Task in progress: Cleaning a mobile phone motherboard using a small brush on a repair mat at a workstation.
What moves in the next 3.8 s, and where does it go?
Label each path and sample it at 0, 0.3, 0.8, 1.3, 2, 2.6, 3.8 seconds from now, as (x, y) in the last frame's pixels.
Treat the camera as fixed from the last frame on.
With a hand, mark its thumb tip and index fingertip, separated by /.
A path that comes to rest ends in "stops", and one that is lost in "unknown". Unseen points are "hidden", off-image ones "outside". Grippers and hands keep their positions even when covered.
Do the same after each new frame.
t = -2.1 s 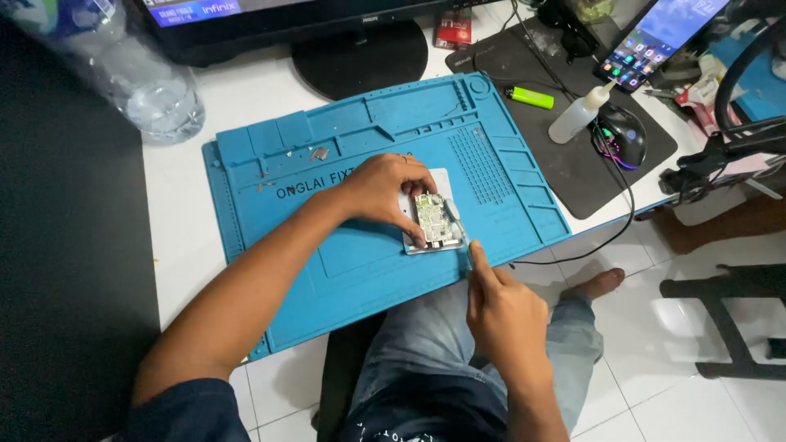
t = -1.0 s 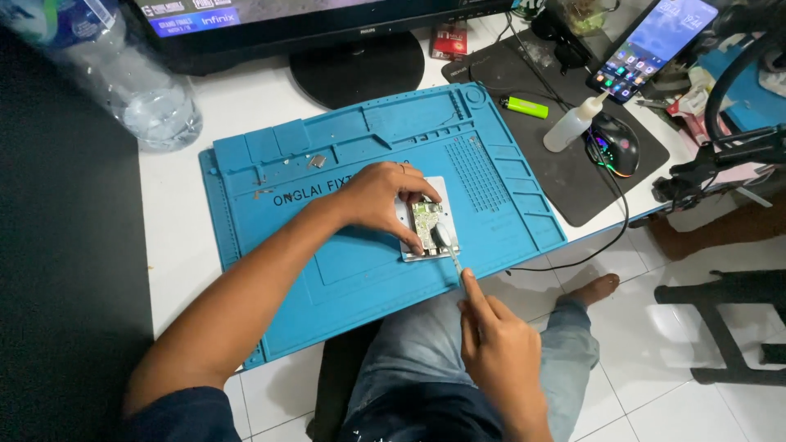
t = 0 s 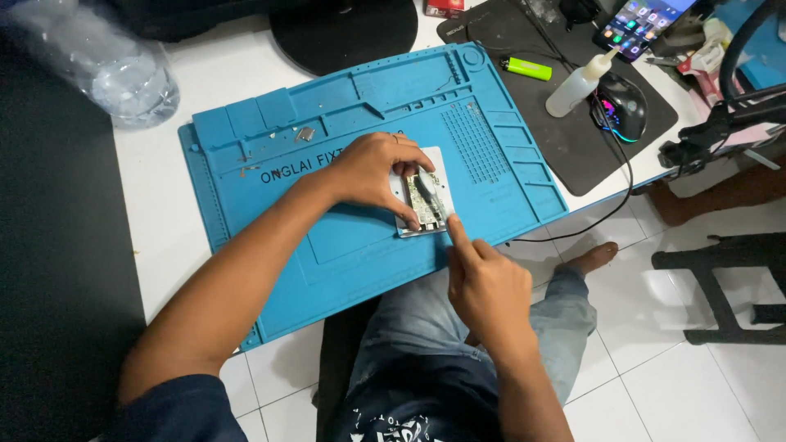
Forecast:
light blue toothbrush: (447, 217) (447, 246) (463, 231) (474, 248) (454, 248) (444, 253) (441, 257)
phone motherboard in metal holder: (424, 194) (423, 193) (426, 197) (424, 215) (427, 217) (432, 215) (433, 213)
left hand: (415, 229)/(432, 173) (411, 227)/(427, 176) (431, 241)/(429, 174) (391, 239)/(437, 199) (393, 254)/(431, 199) (393, 251)/(439, 199) (393, 248)/(444, 193)
right hand: (457, 251)/(447, 217) (464, 279)/(453, 242) (475, 261)/(468, 226) (485, 282)/(480, 246) (464, 277)/(453, 245) (459, 283)/(447, 249) (455, 286)/(442, 251)

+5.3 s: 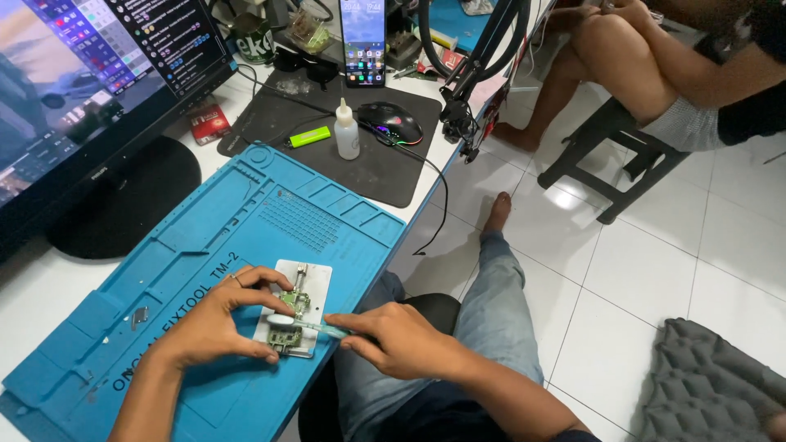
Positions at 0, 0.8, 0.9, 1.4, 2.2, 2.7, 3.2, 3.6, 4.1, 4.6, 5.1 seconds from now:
light blue toothbrush: (324, 329) (323, 325) (324, 322) (319, 337) (322, 329) (324, 318) (321, 335) (329, 309) (324, 332) (311, 352) (306, 348)
left hand: (278, 361)/(291, 318) (280, 360)/(295, 291) (281, 357)/(294, 285) (280, 362)/(292, 284) (279, 360)/(292, 286) (281, 361)/(291, 288) (279, 363)/(296, 290) (279, 359)/(291, 279) stops
right hand: (343, 341)/(324, 319) (344, 338)/(324, 317) (346, 334)/(325, 314) (341, 348)/(319, 329) (344, 341)/(324, 322) (347, 331)/(327, 310) (345, 348)/(323, 327) (352, 325)/(332, 302) (345, 345)/(323, 324) (336, 366)/(311, 339) (330, 365)/(309, 343)

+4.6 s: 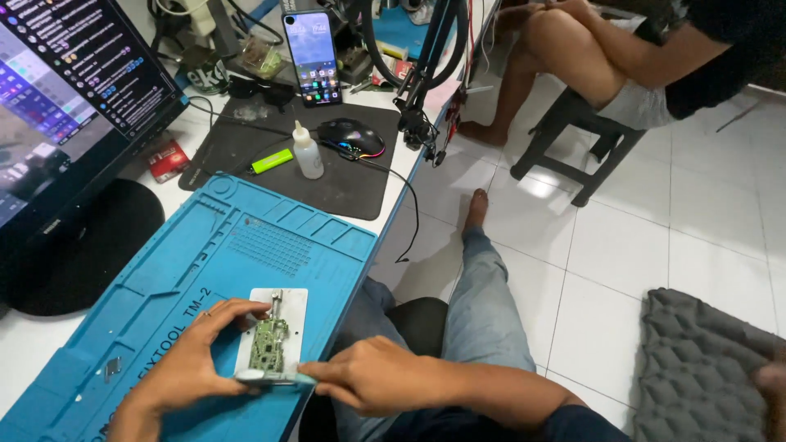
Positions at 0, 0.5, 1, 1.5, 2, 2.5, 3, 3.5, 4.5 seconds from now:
light blue toothbrush: (295, 378) (289, 375) (300, 360) (296, 330) (306, 318) (318, 333) (307, 314) (292, 303) (295, 314)
phone motherboard in metal holder: (270, 336) (270, 334) (269, 329) (274, 314) (274, 308) (275, 308) (278, 302) stops
left hand: (264, 386)/(270, 309) (262, 387)/(269, 312) (277, 373)/(266, 311) (295, 352)/(269, 290) (296, 345)/(260, 283) (296, 345)/(258, 283) (302, 337)/(254, 279) (307, 331)/(248, 278) (302, 331)/(250, 277)
right hand: (321, 390)/(294, 366) (315, 389)/(293, 369) (325, 378)/(300, 350) (321, 349)/(295, 325) (332, 332)/(307, 312) (345, 341)/(321, 329) (335, 334)/(307, 309) (317, 322)/(292, 295) (320, 331)/(295, 304)

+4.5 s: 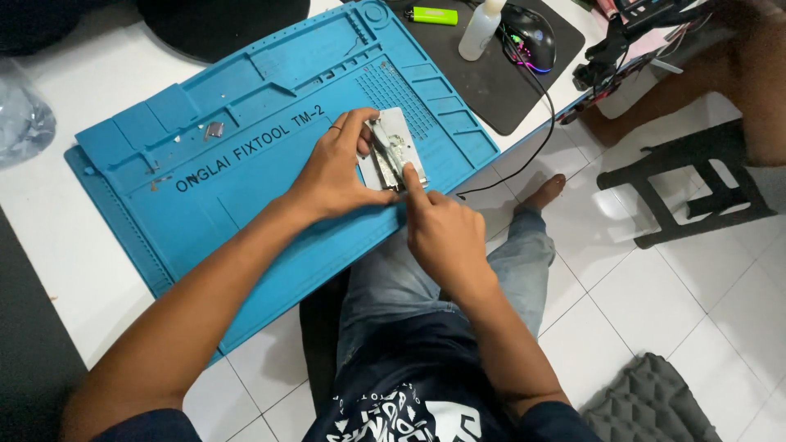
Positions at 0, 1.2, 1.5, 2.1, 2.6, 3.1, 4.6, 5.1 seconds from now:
light blue toothbrush: (402, 176) (412, 197) (417, 217) (409, 193) (398, 170) (405, 173) (411, 210) (404, 203)
right hand: (416, 205)/(406, 166) (424, 229)/(412, 187) (430, 252)/(418, 211) (421, 222)/(410, 183) (411, 201)/(403, 165) (414, 207)/(409, 166) (423, 248)/(420, 206) (424, 249)/(410, 198)

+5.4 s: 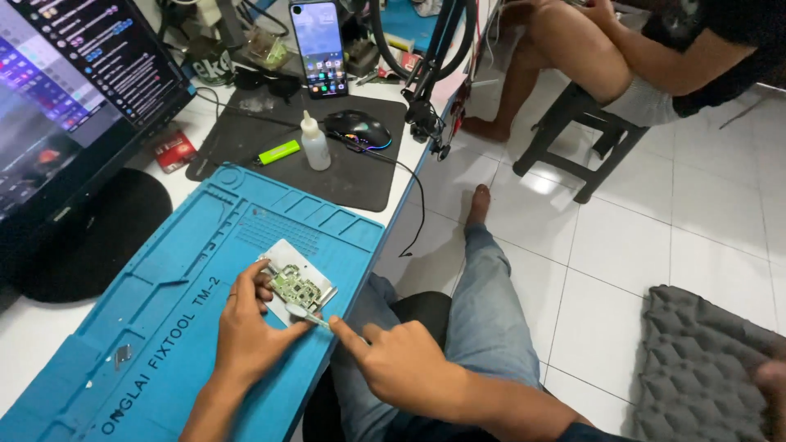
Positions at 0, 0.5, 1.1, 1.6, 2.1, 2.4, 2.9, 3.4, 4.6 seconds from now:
light blue toothbrush: (328, 325) (326, 320) (309, 295) (303, 296) (312, 300) (323, 308) (320, 302) (314, 300) (340, 319)
right hand: (367, 353)/(332, 317) (363, 351)/(331, 312) (337, 323)/(313, 287) (333, 327)/(306, 288) (344, 327)/(313, 290) (356, 340)/(325, 300) (347, 326)/(323, 295) (338, 319)/(318, 292) (364, 341)/(341, 311)

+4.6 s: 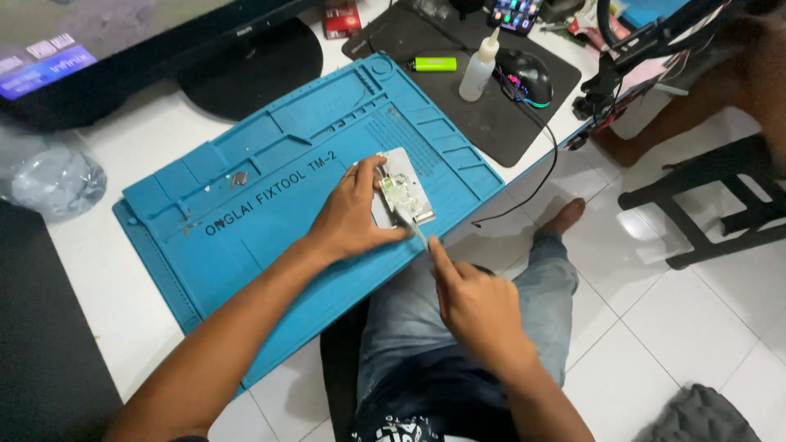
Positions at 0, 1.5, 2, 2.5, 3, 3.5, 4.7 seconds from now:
light blue toothbrush: (426, 243) (410, 218) (405, 229) (418, 239) (422, 252) (427, 235) (411, 230)
left hand: (408, 234)/(387, 163) (404, 231)/(388, 166) (403, 230)/(385, 164) (406, 232)/(388, 163) (400, 234)/(386, 163) (399, 227)/(379, 157) (393, 244)/(390, 160)
right hand: (437, 274)/(431, 237) (424, 252)/(414, 216) (414, 269)/(412, 224) (426, 274)/(426, 235) (439, 287)/(427, 251) (442, 263)/(429, 233) (430, 267)/(408, 233)

